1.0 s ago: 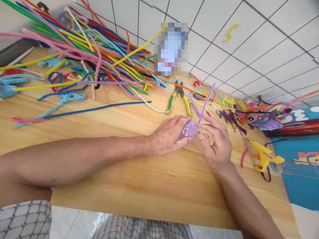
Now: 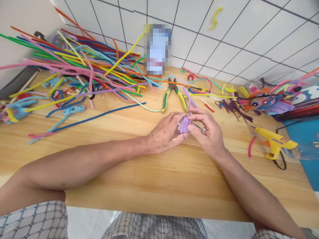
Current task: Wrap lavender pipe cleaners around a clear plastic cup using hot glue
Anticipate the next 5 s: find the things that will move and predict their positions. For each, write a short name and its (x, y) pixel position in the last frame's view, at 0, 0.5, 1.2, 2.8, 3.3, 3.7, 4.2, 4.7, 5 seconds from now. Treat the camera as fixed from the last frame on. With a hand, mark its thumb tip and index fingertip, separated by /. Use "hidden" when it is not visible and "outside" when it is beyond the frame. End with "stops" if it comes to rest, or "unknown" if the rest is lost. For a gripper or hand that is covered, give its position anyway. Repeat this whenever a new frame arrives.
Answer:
left hand: (186, 136)/(190, 116) (186, 136)/(194, 118) (183, 127)/(190, 119) (180, 131)/(186, 121) (180, 131)/(185, 121) (181, 132)/(185, 121) (181, 132)/(188, 122) stops
right hand: (188, 126)/(187, 120) (186, 126)/(186, 119) (182, 134)/(185, 114) unknown

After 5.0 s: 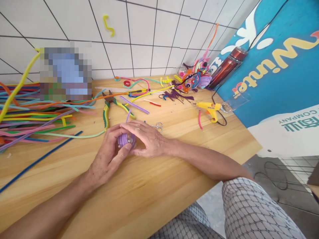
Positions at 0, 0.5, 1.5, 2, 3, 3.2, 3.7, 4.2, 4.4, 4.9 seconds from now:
clear plastic cup with lavender pipe cleaners: (126, 140) (129, 139) (127, 139) (128, 139) (130, 140) (129, 140) (129, 140) (132, 143) (131, 143) (127, 139)
left hand: (129, 145)/(130, 130) (131, 144)/(132, 131) (130, 146)/(132, 130) (132, 149)/(131, 129) (138, 151)/(132, 129) (138, 150)/(132, 129) (136, 148)/(132, 129) (136, 149)/(133, 131) (139, 152)/(133, 132) (132, 148)/(128, 128)
right hand: (129, 148)/(117, 125) (130, 150)/(120, 124) (131, 150)/(121, 122) (132, 150)/(123, 122) (135, 149)/(125, 123) (136, 147)/(125, 125) (137, 146)/(128, 137) (136, 146)/(131, 135) (136, 146)/(131, 136) (134, 146)/(127, 139)

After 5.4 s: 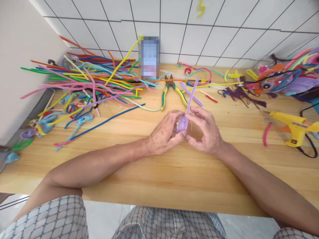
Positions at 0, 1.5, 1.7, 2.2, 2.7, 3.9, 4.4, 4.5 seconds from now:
smartphone: (150, 58) (150, 58) (150, 58) (150, 58) (150, 58) (150, 58) (150, 58) (156, 63)
left hand: (185, 134)/(186, 115) (182, 128)/(181, 117) (182, 128)/(180, 117) (182, 129)/(184, 113) (182, 129)/(184, 112) (184, 130)/(187, 115) (174, 92)/(172, 85) (160, 65)/(156, 59)
right hand: (184, 134)/(185, 115) (182, 135)/(180, 121) (181, 134)/(182, 117) (182, 133)/(182, 118) (182, 132)/(185, 115) (178, 134)/(182, 112) (178, 133)/(179, 113) (178, 133)/(178, 113)

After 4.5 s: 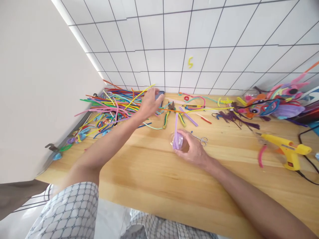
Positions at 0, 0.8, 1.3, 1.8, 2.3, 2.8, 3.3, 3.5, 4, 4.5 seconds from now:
clear plastic cup with lavender pipe cleaners: (177, 141) (177, 143) (178, 142) (178, 142) (179, 143) (179, 142) (181, 137) (180, 138) (180, 137) (179, 134)
smartphone: (159, 98) (155, 93) (137, 84) (119, 75) (117, 77) (116, 77) (117, 79) stops
left hand: (163, 97)/(161, 93) (159, 96)/(150, 88) unknown
right hand: (176, 148)/(175, 131) (176, 149)/(175, 132) (177, 149)/(176, 132) (177, 149)/(177, 131) (178, 150)/(177, 131) (178, 148)/(178, 131) (177, 144)/(181, 129) (175, 146)/(180, 129) (177, 144)/(181, 126) (184, 143)/(180, 131)

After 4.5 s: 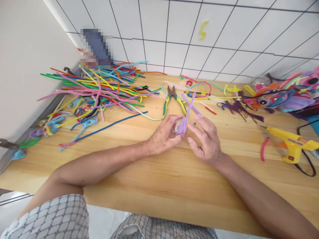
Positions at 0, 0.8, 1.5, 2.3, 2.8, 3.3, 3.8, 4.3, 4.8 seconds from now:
left hand: (183, 136)/(185, 119) (184, 136)/(185, 118) (185, 137)/(186, 118) (185, 142)/(186, 118) (183, 138)/(184, 119) (183, 135)/(181, 120) stops
right hand: (189, 137)/(188, 125) (187, 135)/(183, 121) (189, 134)/(184, 122) (182, 139)/(184, 124) (183, 138)/(183, 125) (182, 139)/(184, 123) stops

